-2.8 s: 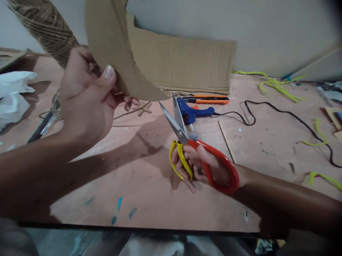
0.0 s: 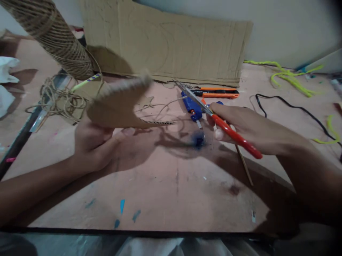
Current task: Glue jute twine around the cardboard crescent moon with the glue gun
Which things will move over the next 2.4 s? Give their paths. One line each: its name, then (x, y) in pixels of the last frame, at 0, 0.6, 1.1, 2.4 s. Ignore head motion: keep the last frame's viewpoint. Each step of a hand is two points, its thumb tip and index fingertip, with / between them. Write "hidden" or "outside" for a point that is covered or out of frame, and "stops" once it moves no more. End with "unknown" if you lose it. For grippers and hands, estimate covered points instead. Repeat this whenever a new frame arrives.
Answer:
red and yellow scissors: (211, 115) (195, 141) (194, 149) (177, 172)
cardboard crescent moon: (134, 137) (154, 167) (154, 167) (155, 182)
loose jute twine strand: (163, 113) (158, 119) (151, 122) (129, 107)
right hand: (198, 136)/(210, 127) (200, 154)/(208, 142) (202, 157)/(203, 148) (193, 164)/(190, 163)

